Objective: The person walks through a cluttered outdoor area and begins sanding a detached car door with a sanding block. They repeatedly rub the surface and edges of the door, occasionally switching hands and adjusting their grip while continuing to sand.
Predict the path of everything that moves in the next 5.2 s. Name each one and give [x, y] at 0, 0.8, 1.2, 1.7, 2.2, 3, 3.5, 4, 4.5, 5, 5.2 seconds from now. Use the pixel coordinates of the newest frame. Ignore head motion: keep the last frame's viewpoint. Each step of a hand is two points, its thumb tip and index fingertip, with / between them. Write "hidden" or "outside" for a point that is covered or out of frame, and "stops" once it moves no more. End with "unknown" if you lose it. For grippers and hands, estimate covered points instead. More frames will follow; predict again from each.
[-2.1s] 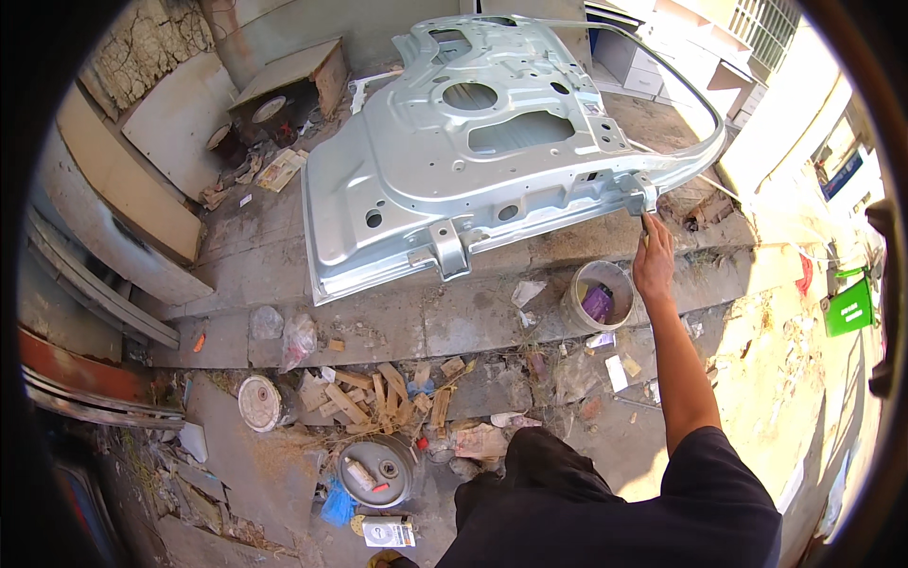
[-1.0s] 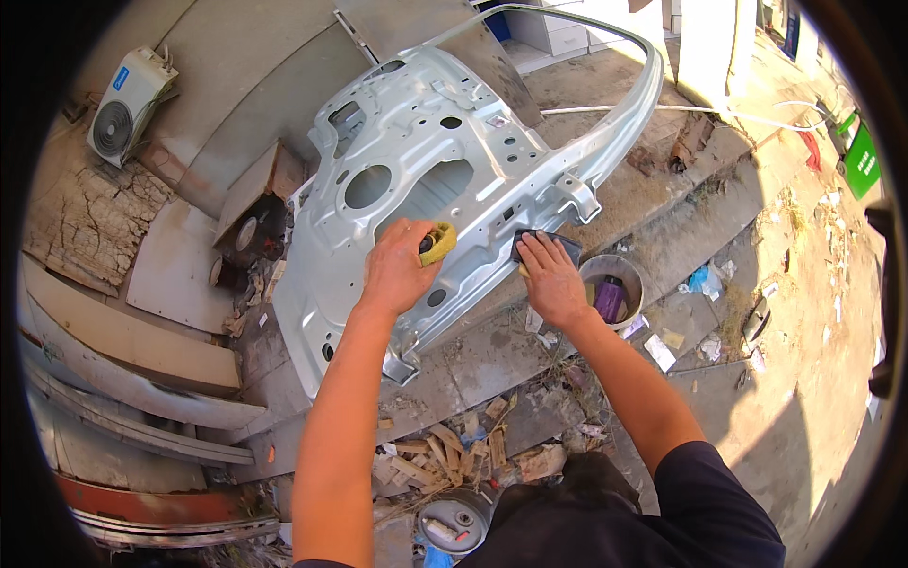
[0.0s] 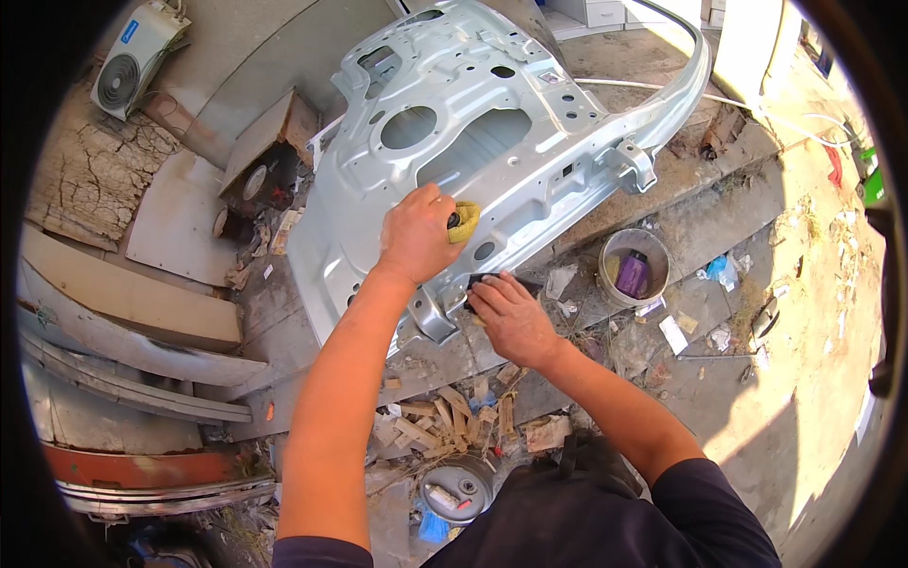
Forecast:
black sandpaper with yellow sanding block: [490, 290] [603, 201] [592, 198] [620, 168] [641, 152] [634, 160] [636, 177] [623, 115] [593, 128] [556, 142] [457, 243]
yellow rag bunched with dark sandpaper: [461, 220] [448, 218] [439, 219] [443, 219] [445, 219] [441, 220] [448, 215] [444, 215] [447, 212] [407, 202] [435, 174]
left hand: [458, 232]/[444, 220] [452, 231]/[437, 216] [446, 233]/[432, 218] [447, 232]/[433, 218] [450, 233]/[435, 217] [448, 233]/[432, 218] [454, 230]/[439, 214] [451, 230]/[435, 213] [452, 224]/[439, 195] [415, 212]/[404, 201] [439, 183]/[422, 174]
right hand: [492, 314]/[478, 289] [596, 219]/[599, 191] [581, 232]/[588, 196] [639, 166]/[648, 142] [621, 173]/[616, 147] [646, 188]/[623, 153] [640, 213]/[637, 170] [628, 135]/[629, 117] [592, 151]/[591, 124] [555, 177]/[552, 143] [448, 281]/[427, 242]

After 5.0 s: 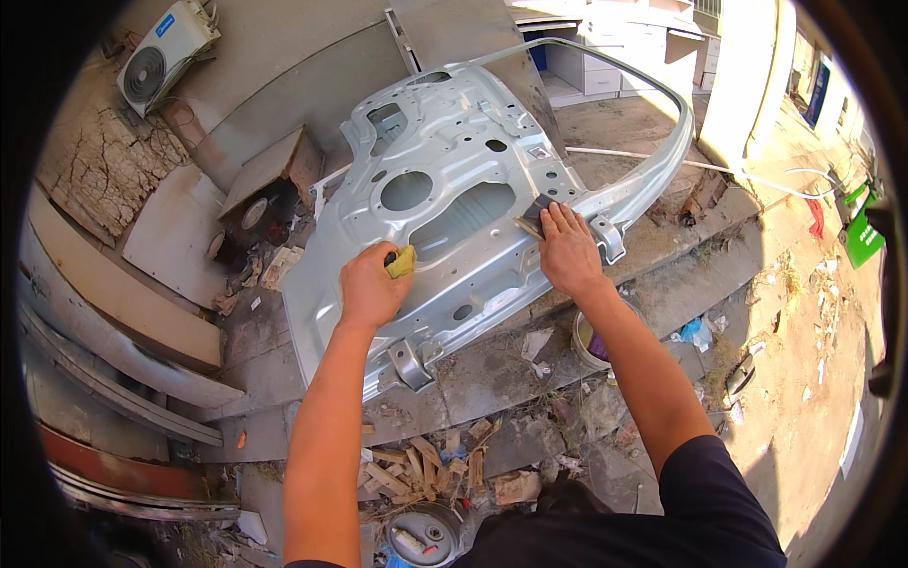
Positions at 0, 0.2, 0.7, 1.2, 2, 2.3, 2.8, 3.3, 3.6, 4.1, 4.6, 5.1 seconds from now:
black sandpaper with yellow sanding block: [538, 216] [441, 303] [457, 304] [516, 248] [544, 216] [520, 228] [493, 284] [453, 290] [420, 310] [375, 321] [335, 345] [340, 355]
yellow rag bunched with dark sandpaper: [400, 261] [427, 240] [362, 302] [361, 301] [359, 303] [359, 307] [366, 303] [311, 386] [347, 514] [404, 552] [413, 560] outside
left hand: [407, 272]/[397, 260] [430, 249]/[416, 239] [370, 308]/[359, 294] [369, 305]/[360, 294] [367, 310]/[358, 296] [366, 312]/[357, 299] [375, 310]/[362, 296] [318, 386]/[307, 372] [354, 513]/[345, 508] [407, 551]/[401, 548] [415, 559]/[412, 556] outside
right hand: [534, 248]/[534, 217] [430, 336]/[414, 299] [469, 330]/[449, 292] [501, 276]/[515, 236] [519, 233]/[549, 205] [500, 253]/[521, 218] [511, 310]/[475, 286] [482, 299]/[441, 306] [449, 315]/[409, 325] [399, 338]/[372, 327] [347, 370]/[329, 348] [353, 383]/[337, 357]

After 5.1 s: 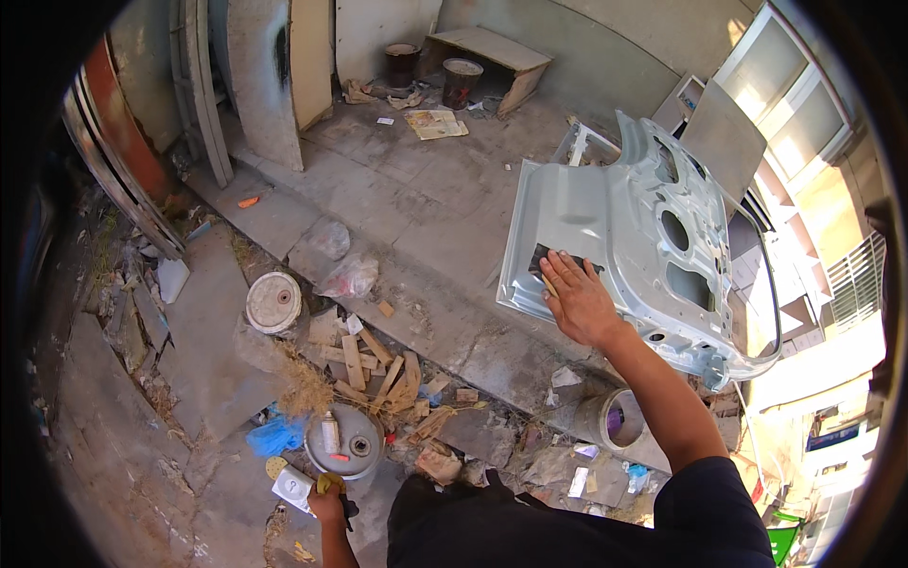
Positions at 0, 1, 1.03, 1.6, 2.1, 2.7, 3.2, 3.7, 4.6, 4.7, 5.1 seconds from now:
black sandpaper with yellow sanding block: [559, 267] [524, 280] [526, 284] [548, 317] [526, 308] [562, 323] [532, 331] [561, 337] [529, 295] [544, 296] [570, 305]
yellow rag bunched with dark sandpaper: [331, 486] [331, 507] [332, 508] [324, 492] [311, 487] [352, 403] [614, 271] [591, 275] [592, 260] stops
left hand: [335, 485]/[329, 478] [334, 505]/[329, 501] [335, 505]/[330, 502] [330, 489]/[323, 487] [322, 484]/[318, 482] [355, 407]/[351, 397] [609, 277]/[614, 263] [582, 279]/[596, 270] [584, 264]/[597, 259] stops
right hand: [547, 296]/[546, 263] [522, 301]/[510, 277] [525, 301]/[512, 276] [534, 346]/[539, 309] [512, 334]/[518, 297] [533, 346]/[551, 314] [502, 360]/[525, 318] [545, 353]/[566, 328] [520, 276]/[541, 304] [536, 277]/[551, 306] [569, 290]/[569, 315]

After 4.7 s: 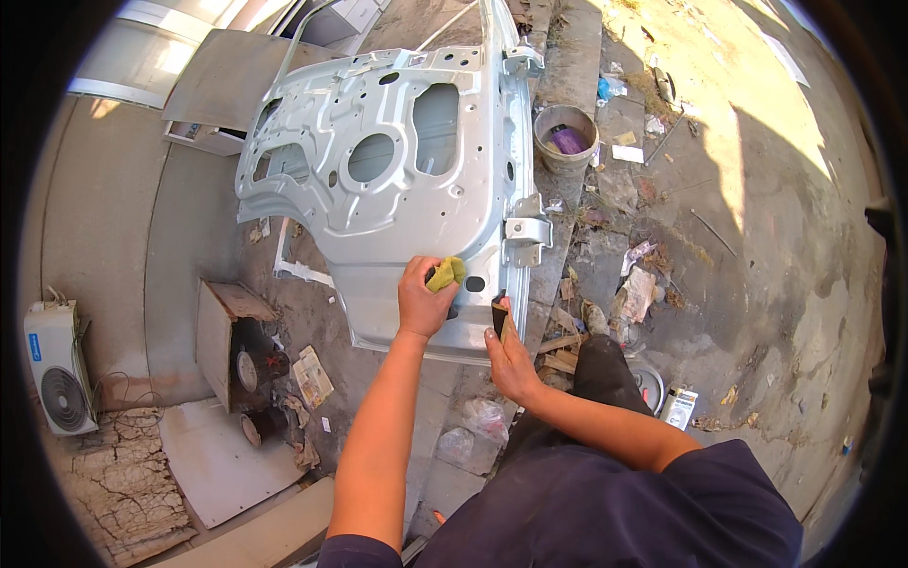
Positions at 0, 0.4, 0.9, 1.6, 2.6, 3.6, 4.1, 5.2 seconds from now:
black sandpaper with yellow sanding block: [499, 317] [497, 277] [486, 265] [498, 264] [378, 245] [365, 232] [387, 236] [358, 247]
yellow rag bunched with dark sandpaper: [445, 274] [442, 272] [431, 265] [438, 261] [459, 406] [469, 457] [484, 454] [490, 467]
left hand: [451, 278]/[442, 265] [448, 277]/[439, 264] [435, 265]/[434, 256] [440, 264]/[439, 254] [463, 406]/[457, 406] [472, 453]/[465, 454] [486, 451]/[480, 451] [491, 464]/[484, 465]
right hand: [487, 334]/[504, 301] [486, 289]/[503, 269] [482, 298]/[490, 252] [485, 290]/[487, 248] [394, 270]/[360, 255] [397, 264]/[369, 254] [399, 245]/[375, 237] [378, 261]/[341, 244]

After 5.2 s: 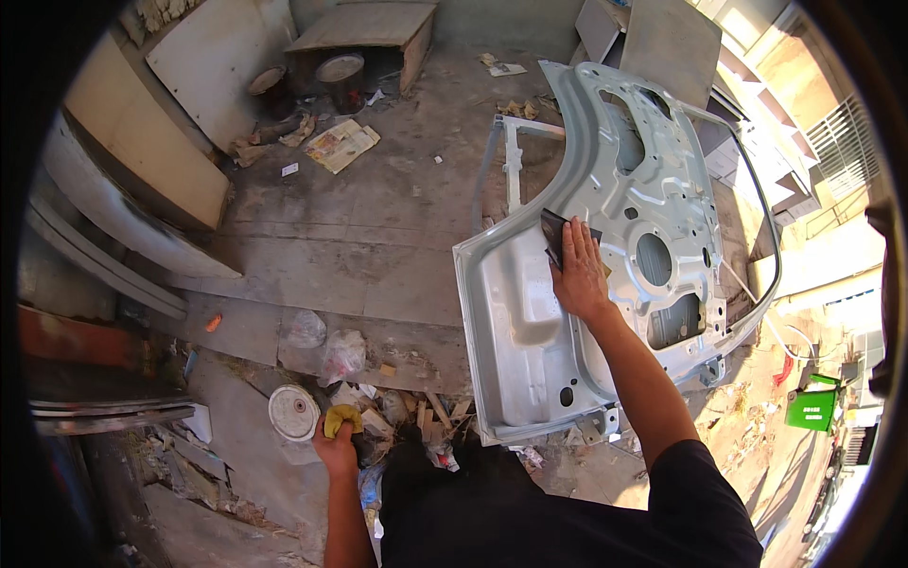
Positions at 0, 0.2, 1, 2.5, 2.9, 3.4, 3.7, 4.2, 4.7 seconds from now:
black sandpaper with yellow sanding block: [567, 241] [567, 193] [539, 320] [523, 269] [499, 341] [489, 352] [490, 329] [501, 306] [507, 279]
yellow rag bunched with dark sandpaper: [342, 419] [347, 415] [340, 414] [356, 376] [315, 447] [309, 460] [314, 450] [303, 417] [281, 382]
left hand: [347, 420]/[340, 411] [351, 417]/[345, 407] [344, 417]/[338, 406] [358, 375]/[354, 367] [315, 443]/[312, 436] [309, 460]/[306, 454] [314, 449]/[310, 441] [302, 414]/[301, 407] [280, 379]/[280, 372]
right hand: [553, 264]/[569, 222] [555, 219]/[564, 185] [529, 353]/[524, 312] [509, 304]/[512, 264] [502, 372]/[484, 348] [502, 385]/[483, 360] [494, 362]/[479, 330] [491, 337]/[495, 294] [491, 305]/[503, 265]

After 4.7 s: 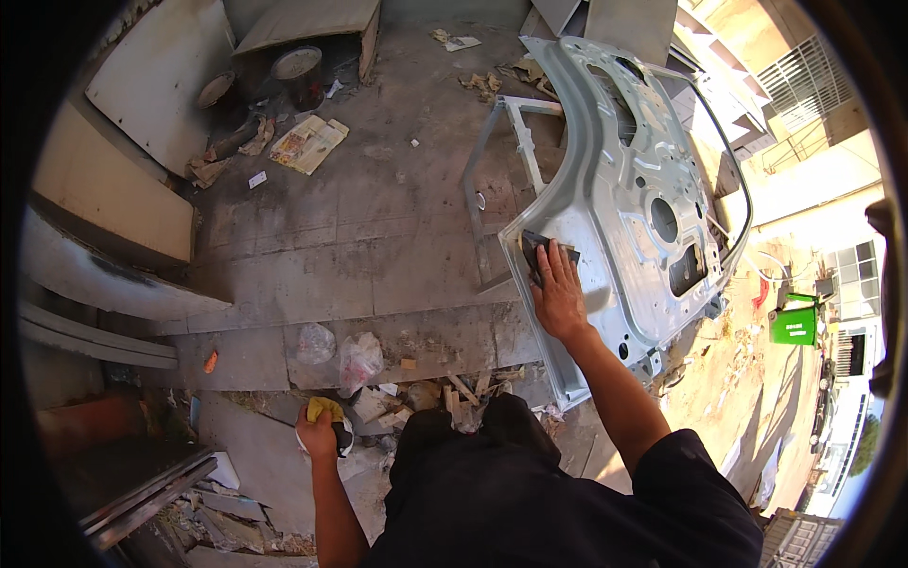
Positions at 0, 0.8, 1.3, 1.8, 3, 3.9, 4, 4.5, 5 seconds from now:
black sandpaper with yellow sanding block: [546, 257] [560, 299] [550, 207] [560, 210] [575, 232] [635, 337] [639, 341] [581, 223] [667, 357]
yellow rag bunched with dark sandpaper: [325, 412] [308, 406] [303, 345] [294, 375] [304, 367] [281, 307] [275, 313] [267, 303] [306, 272]
left hand: [323, 409]/[320, 402] [311, 397]/[309, 392] [306, 340]/[304, 338] [297, 366]/[294, 367] [306, 359]/[301, 358] [285, 303]/[284, 300] [278, 310]/[277, 307] [270, 301]/[270, 298] [308, 271]/[310, 267]
right hand: [534, 284]/[541, 245] [567, 330]/[563, 289] [553, 227]/[555, 208] [561, 226]/[560, 212] [577, 260]/[581, 222] [625, 362]/[636, 330] [629, 354]/[647, 322] [569, 249]/[579, 215] [658, 373]/[671, 361]

